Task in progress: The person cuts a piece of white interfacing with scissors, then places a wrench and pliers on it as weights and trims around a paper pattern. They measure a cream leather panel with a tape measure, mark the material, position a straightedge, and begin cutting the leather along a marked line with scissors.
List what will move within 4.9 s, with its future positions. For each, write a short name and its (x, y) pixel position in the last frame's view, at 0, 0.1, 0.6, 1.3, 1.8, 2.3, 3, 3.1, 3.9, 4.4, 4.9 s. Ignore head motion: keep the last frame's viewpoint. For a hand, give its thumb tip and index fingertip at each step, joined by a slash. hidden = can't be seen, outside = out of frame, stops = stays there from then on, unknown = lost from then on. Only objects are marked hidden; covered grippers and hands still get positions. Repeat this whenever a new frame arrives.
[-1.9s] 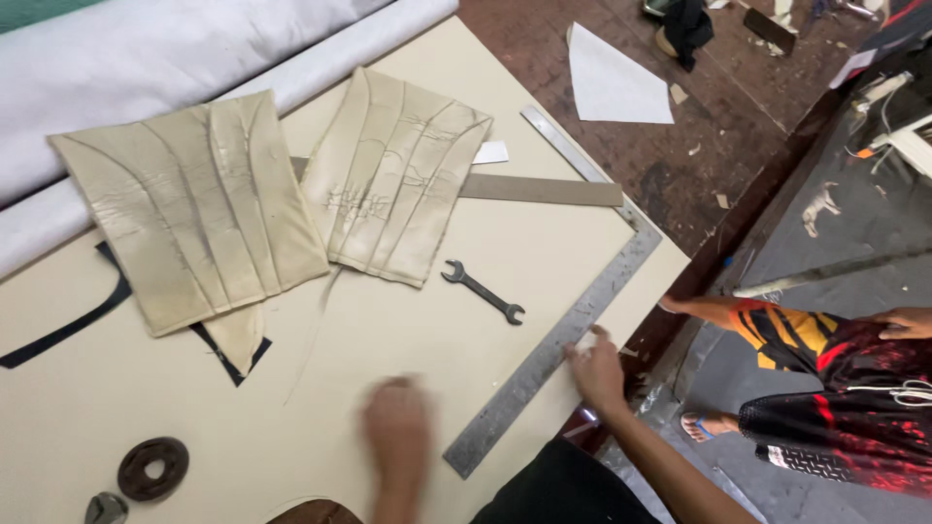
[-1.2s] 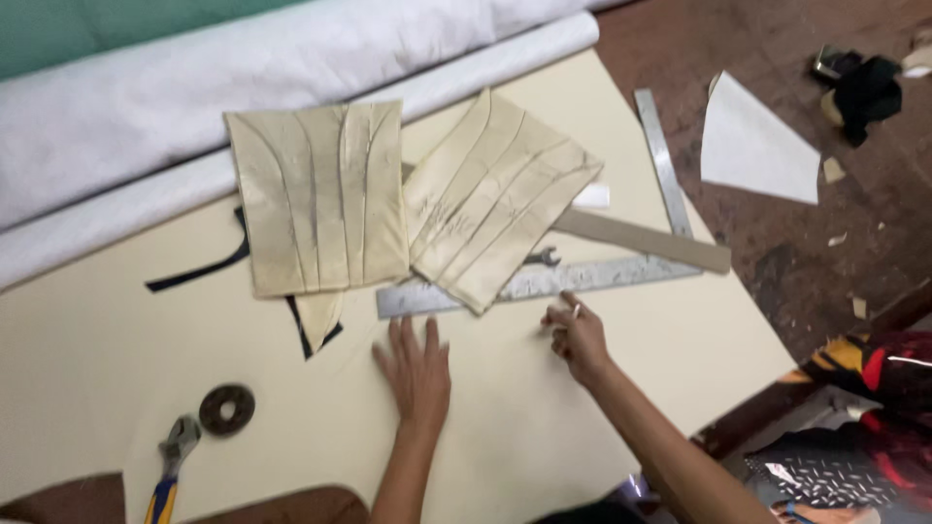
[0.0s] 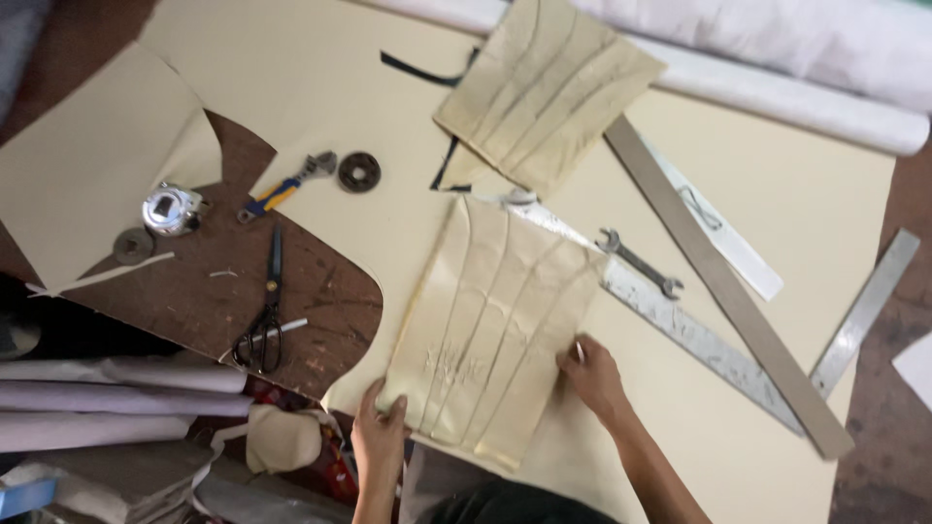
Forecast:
tape measure with yellow blade: (172, 208) (172, 208) (172, 208) (190, 217) (391, 453) (411, 464) (341, 308) (354, 270) (407, 216) (415, 205) (416, 206)
white marking pencil: (580, 352) (586, 359) (507, 334) (522, 363) (459, 403) (468, 423) (586, 393) (588, 373) (617, 336) stops
left hand: (405, 398)/(382, 377) (401, 398)/(378, 380) (275, 304)/(245, 283) (217, 234)/(184, 205) (363, 438)/(395, 405) (425, 478)/(416, 448) (345, 308)/(345, 308) (362, 271)/(360, 273) (418, 227)/(414, 227) (421, 216)/(413, 216) (422, 216)/(415, 215)
right hand: (562, 356)/(568, 357) (567, 364)/(575, 371) (493, 334)/(495, 336) (504, 361)/(507, 357) (439, 417)/(436, 406) (454, 446)/(460, 437) (571, 370)/(572, 368) (573, 355)/(579, 352) (603, 311)/(607, 317) (594, 313)/(598, 318) (598, 312)/(604, 313)

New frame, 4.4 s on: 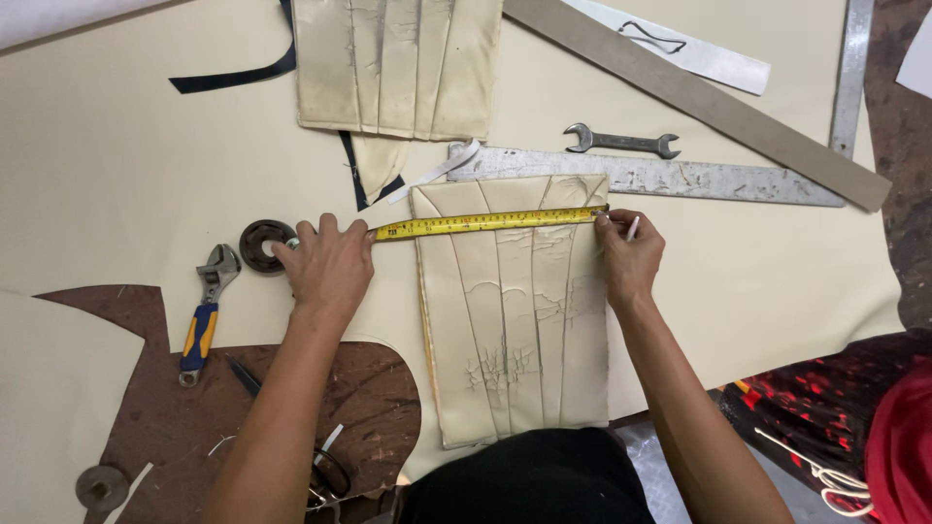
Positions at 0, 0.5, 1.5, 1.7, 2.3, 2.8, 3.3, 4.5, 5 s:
cream stitched leather panel: (514, 306) (514, 306) (514, 306) (514, 306) (514, 306) (514, 306) (514, 306) outside outside
metal L-shaped square ruler: (684, 179) (684, 179) (684, 179) (684, 179) (684, 179) (684, 179) (684, 179) (684, 179) (730, 172)
tape measure with yellow blade: (357, 237) (359, 237) (355, 237) (358, 237) (358, 238) (359, 236) (400, 333) hidden hidden
white marking pencil: (632, 229) (635, 222) (636, 222) (636, 220) (631, 217) (625, 218) (645, 268) hidden hidden
left hand: (368, 238)/(359, 241) (370, 239)/(360, 241) (369, 240)/(362, 242) (370, 241)/(364, 242) (371, 239)/(364, 240) (371, 240)/(365, 240) (404, 330)/(398, 329) unknown
right hand: (600, 217)/(605, 216) (603, 213)/(607, 207) (605, 212)/(607, 204) (612, 207)/(608, 202) (606, 208)/(606, 195) (604, 212)/(605, 199) (621, 260)/(621, 250) (589, 50)/(589, 10) (730, 210)/(759, 158)

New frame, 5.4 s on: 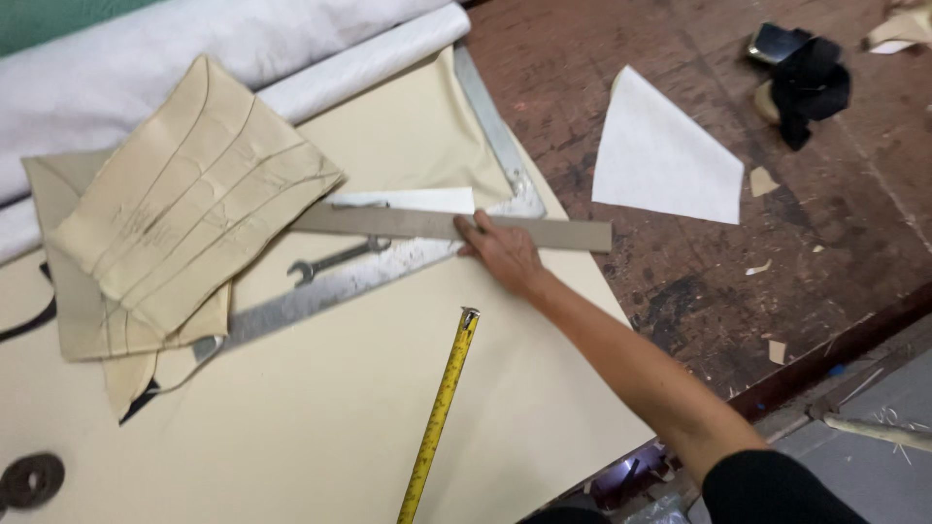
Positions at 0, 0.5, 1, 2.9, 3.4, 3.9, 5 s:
cream stitched leather panel: (197, 196) (197, 196) (197, 196) (197, 196) (196, 203) (454, 373) (482, 381)
metal L-shaped square ruler: (386, 265) (406, 227) stops
tape measure with yellow blade: hidden outside (494, 512) hidden hidden (479, 508) outside
white marking pencil: hidden hidden (658, 355) (481, 263) hidden hidden hidden
double open-ended wrench: (338, 258) (337, 236) stops
long brown strip: (430, 224) (441, 192) stops
right hand: (456, 248)/(455, 217) (546, 319)/(542, 285) (641, 354)/(634, 345) (474, 283)/(477, 283) (270, 239)/(252, 233) (548, 359)/(527, 363) (518, 299)/(532, 300)

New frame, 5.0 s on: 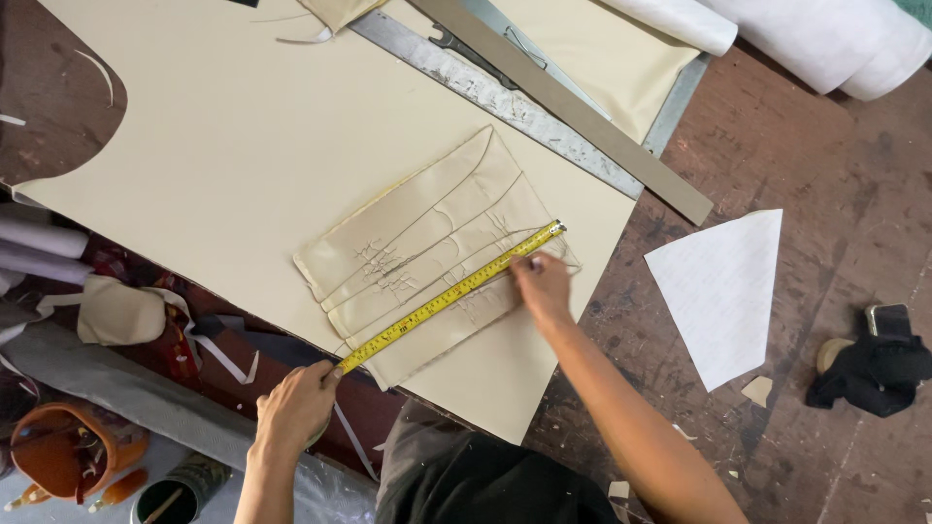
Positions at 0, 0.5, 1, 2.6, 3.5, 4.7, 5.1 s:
cream stitched leather panel: (434, 259) (434, 259) (434, 259) (595, 60) hidden hidden (685, 76)
tape measure with yellow blade: (332, 376) (334, 365) (336, 371) (418, 461) (487, 454) (481, 459) (473, 457)
white marking pencil: hidden (577, 229) (599, 237) hidden (595, 272) (658, 281) (622, 226)
left hand: (336, 368)/(334, 379) (336, 362)/(338, 366) (335, 367)/(332, 375) (423, 461)/(423, 455) (493, 436)/(489, 440) (485, 440)/(478, 443) (476, 445)/(464, 446)
right hand: (518, 255)/(524, 268) (557, 231)/(564, 222) (582, 233)/(579, 228) (739, 10)/(758, 4) (569, 277)/(574, 281) (647, 270)/(637, 264) (622, 233)/(618, 223)

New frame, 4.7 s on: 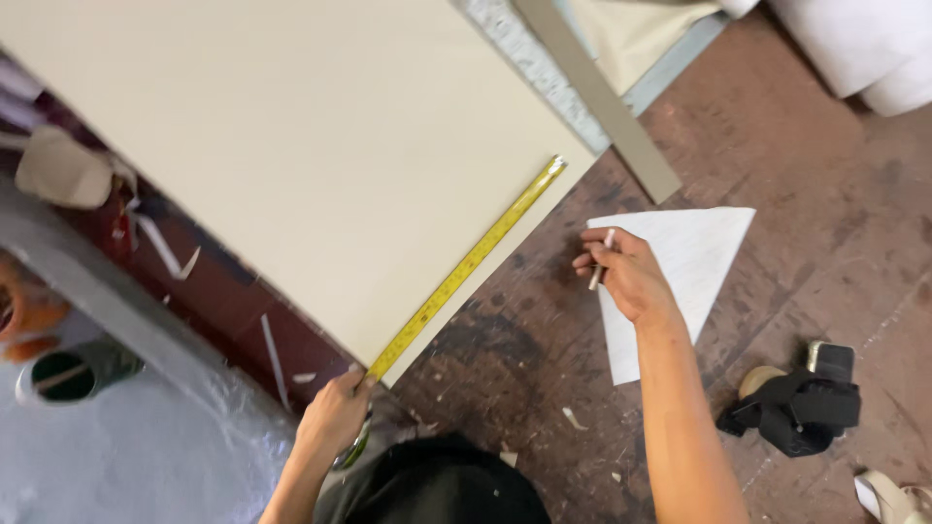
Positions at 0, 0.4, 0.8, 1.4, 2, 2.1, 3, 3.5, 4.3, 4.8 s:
tape measure with yellow blade: (361, 396) (357, 394) (352, 396) (349, 398) (270, 292) (255, 222) outside stops
white marking pencil: (601, 258) (578, 188) (576, 174) (568, 232) (560, 293) (545, 280) (511, 258) (587, 233) (543, 269) (422, 127)
left hand: (370, 377)/(366, 381) (361, 381)/(354, 382) (358, 380)/(349, 380) (355, 381)/(348, 381) (267, 298)/(258, 310) (267, 225)/(250, 237) (382, 1)/(378, 4) (382, 1)/(378, 4) outside/(365, 3) outside/(374, 1)
right hand: (593, 243)/(585, 236) (576, 193)/(576, 184) (568, 178)/(569, 171) (591, 183)/(586, 179) (556, 273)/(546, 279) (547, 248)/(536, 259) (518, 240)/(501, 237) (580, 209)/(589, 214) (536, 249)/(537, 250) (407, 125)/(413, 126)

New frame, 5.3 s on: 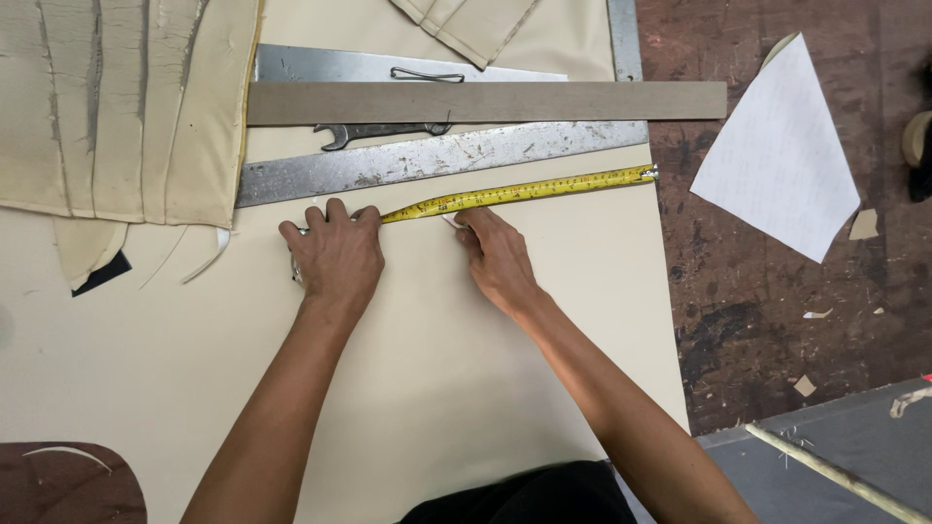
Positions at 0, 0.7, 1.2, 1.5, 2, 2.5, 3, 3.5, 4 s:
tape measure with yellow blade: (367, 223) (368, 223) (399, 331) (417, 462) (423, 480) (422, 476) (420, 470) (425, 475) (426, 478)
white marking pencil: (456, 223) (458, 223) (678, 335) (723, 403) (712, 411) (712, 409) (716, 402) (588, 482) (507, 479)
left hand: (360, 231)/(363, 227) (361, 231)/(366, 228) (402, 332)/(400, 332) (424, 462)/(414, 463) (429, 478)/(416, 476) (431, 479)/(420, 474) stops
right hand: (463, 232)/(460, 220) (471, 231)/(460, 227) (678, 351)/(677, 335) (720, 408)/(728, 396) (683, 405)/(682, 398) (684, 405)/(683, 400) (697, 396)/(691, 394) (592, 495)/(583, 472) (516, 489)/(510, 473)

